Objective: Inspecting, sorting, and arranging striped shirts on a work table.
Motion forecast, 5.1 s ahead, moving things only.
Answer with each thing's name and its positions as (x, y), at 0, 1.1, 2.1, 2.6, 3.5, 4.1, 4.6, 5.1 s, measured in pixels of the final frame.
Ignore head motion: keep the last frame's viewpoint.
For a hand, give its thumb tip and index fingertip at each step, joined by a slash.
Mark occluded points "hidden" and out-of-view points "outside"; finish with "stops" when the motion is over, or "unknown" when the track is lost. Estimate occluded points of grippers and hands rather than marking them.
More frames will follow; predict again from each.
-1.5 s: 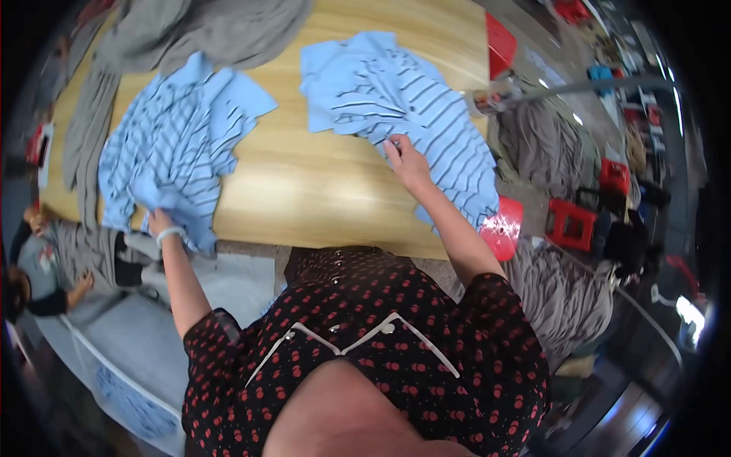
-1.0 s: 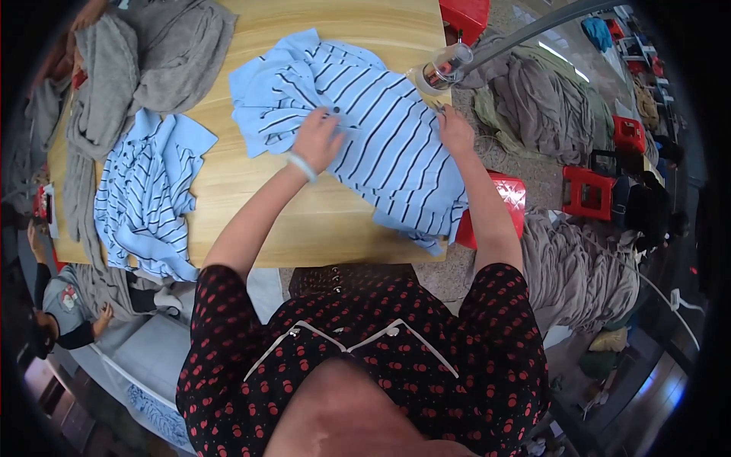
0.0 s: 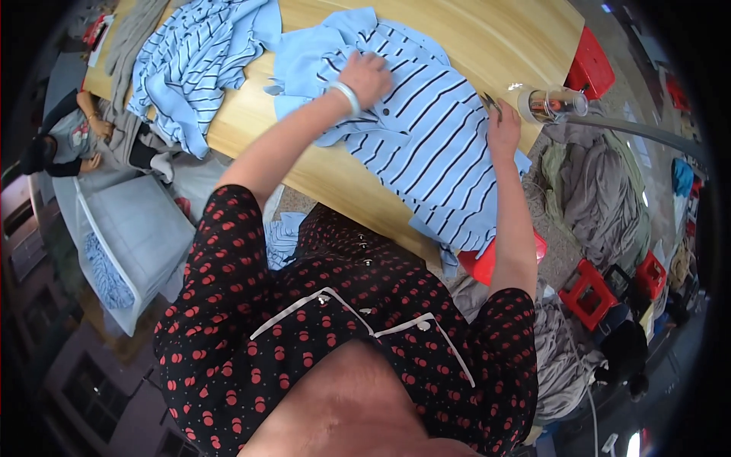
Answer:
light blue striped shirt: (420, 131) (403, 111) (394, 124) (394, 119) (398, 123) stops
left hand: (385, 88)/(384, 76) (307, 79)/(304, 90) (317, 112)/(319, 116) (320, 115)/(320, 119) (321, 122)/(320, 115) (321, 121)/(316, 127) (320, 126)/(315, 129) (315, 123)/(309, 130)
right hand: (493, 109)/(496, 99) (332, 135)/(329, 132) (316, 140)/(317, 135) (319, 127)/(322, 119) (330, 122)/(328, 115) stops

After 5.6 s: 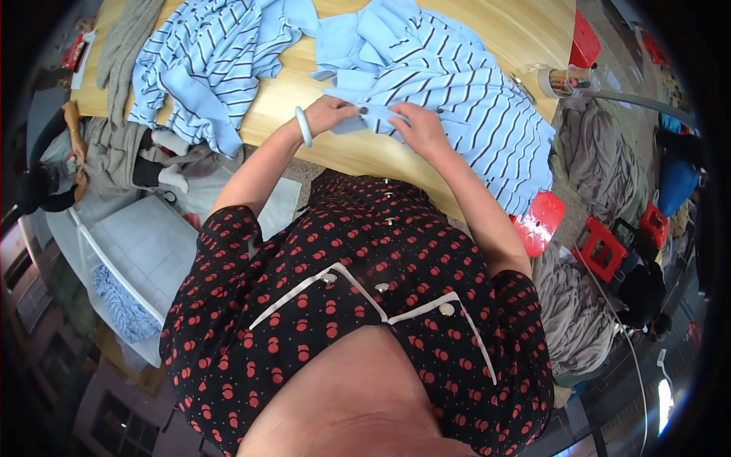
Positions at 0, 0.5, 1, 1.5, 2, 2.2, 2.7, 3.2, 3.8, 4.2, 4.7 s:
light blue striped shirt: (459, 103) (468, 107) (473, 108) (473, 105) (474, 105) (473, 105) (473, 107) (476, 107) stops
left hand: (361, 113)/(362, 116) (394, 111)/(388, 97) (402, 108)/(388, 103) (409, 104)/(391, 108) (407, 112)/(396, 109) (402, 110)/(399, 109) (398, 110)/(398, 109) (397, 114)/(390, 111) (419, 119)/(414, 100) (423, 110)/(416, 102) (430, 109)/(421, 109)
right hand: (393, 120)/(393, 114) (399, 135)/(399, 129) (410, 119)/(408, 115) (414, 114)/(414, 109) (418, 115)/(417, 112) (415, 116)/(416, 116) (418, 116)/(415, 113) (414, 122)/(416, 119) (424, 127)/(424, 125) (430, 120)/(429, 117) (433, 118)/(433, 113)

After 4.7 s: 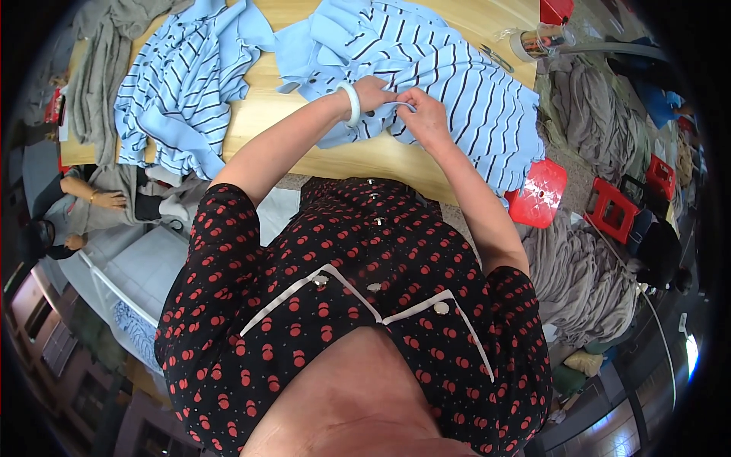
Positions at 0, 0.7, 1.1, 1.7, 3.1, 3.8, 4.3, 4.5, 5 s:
left hand: (398, 99)/(390, 99) (396, 106)/(390, 105) (388, 104)/(385, 102) (383, 111)/(375, 107) (418, 103)/(403, 98) (422, 105)/(407, 103) (415, 112)/(407, 107) (411, 110)/(405, 106) (413, 115)/(412, 110)
right hand: (401, 107)/(402, 102) (407, 106)/(408, 105) (408, 107)/(406, 104) (416, 127)/(419, 121) (425, 115)/(422, 110) (426, 113)/(427, 110) (427, 115)/(430, 117) (429, 113)/(430, 114) (432, 115)/(431, 111)

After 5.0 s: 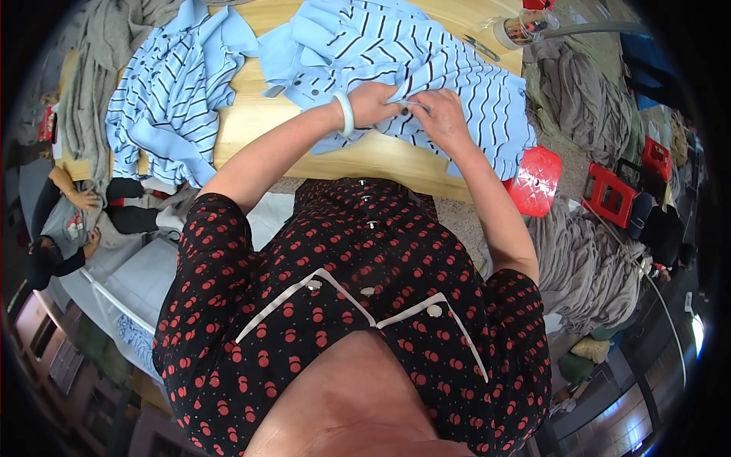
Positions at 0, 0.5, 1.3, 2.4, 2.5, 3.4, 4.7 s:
left hand: (399, 109)/(398, 105) (410, 97)/(410, 83) (420, 98)/(418, 96) (426, 97)/(418, 100) (427, 99)/(418, 101) (428, 108)/(422, 106) (439, 127)/(439, 124)
right hand: (418, 108)/(417, 104) (427, 116)/(427, 112) (438, 104)/(432, 99) (440, 103)/(434, 95) (440, 103)/(435, 95) (447, 110)/(442, 105) (459, 125)/(458, 117)

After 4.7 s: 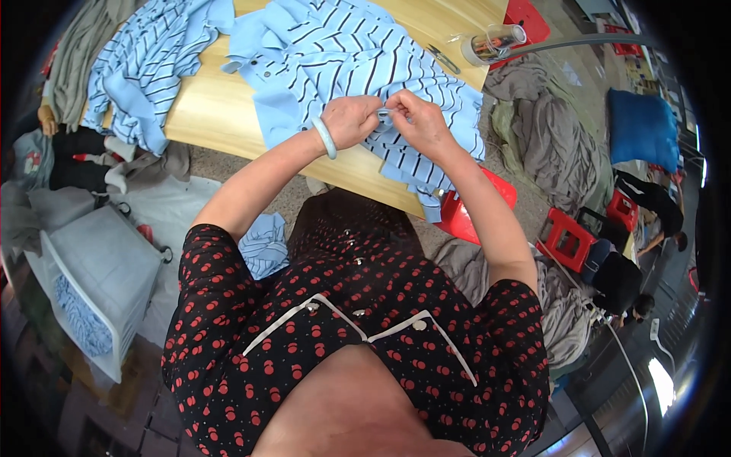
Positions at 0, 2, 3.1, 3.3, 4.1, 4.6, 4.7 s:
light blue striped shirt: (377, 89) (271, 349) hidden hidden hidden hidden hidden
light blue striped shirt: hidden (348, 68) (366, 67) (368, 67) (375, 71) stops
left hand: (373, 114)/(375, 112) (260, 235)/(264, 232) (266, 62)/(270, 50) (276, 56)/(284, 45) (298, 47)/(299, 56) (290, 57)/(287, 62) (284, 64)/(284, 70)
right hand: (394, 115)/(394, 106) (377, 86)/(372, 65) (336, 78)/(333, 68) (318, 68)/(315, 58) (294, 91)/(294, 87) (296, 101)/(295, 93) (290, 111)/(289, 102)

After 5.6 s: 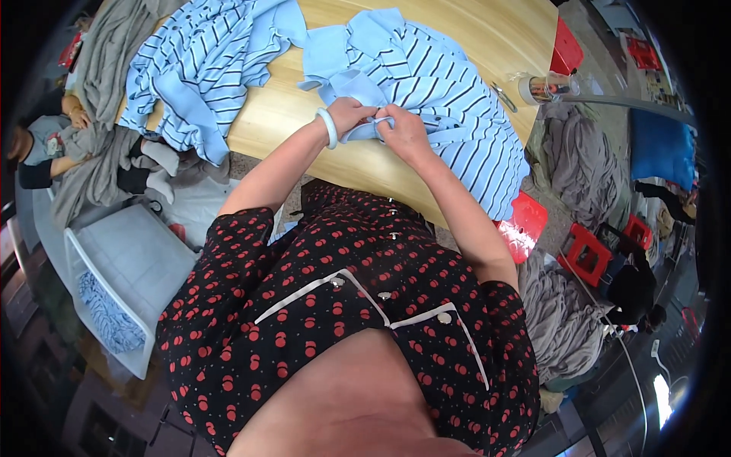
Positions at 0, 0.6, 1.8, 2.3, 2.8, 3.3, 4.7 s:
left hand: (374, 113)/(366, 122) (374, 107)/(365, 118) (372, 112)/(365, 117) (357, 111)/(352, 116) (376, 110)/(375, 98) (381, 118)/(380, 112) (403, 106)/(387, 109)
right hand: (383, 123)/(383, 118) (385, 114)/(384, 108) (391, 115)/(384, 107) (386, 119)/(388, 114) (390, 133)/(392, 131) (394, 134)/(394, 132) (407, 117)/(407, 110)

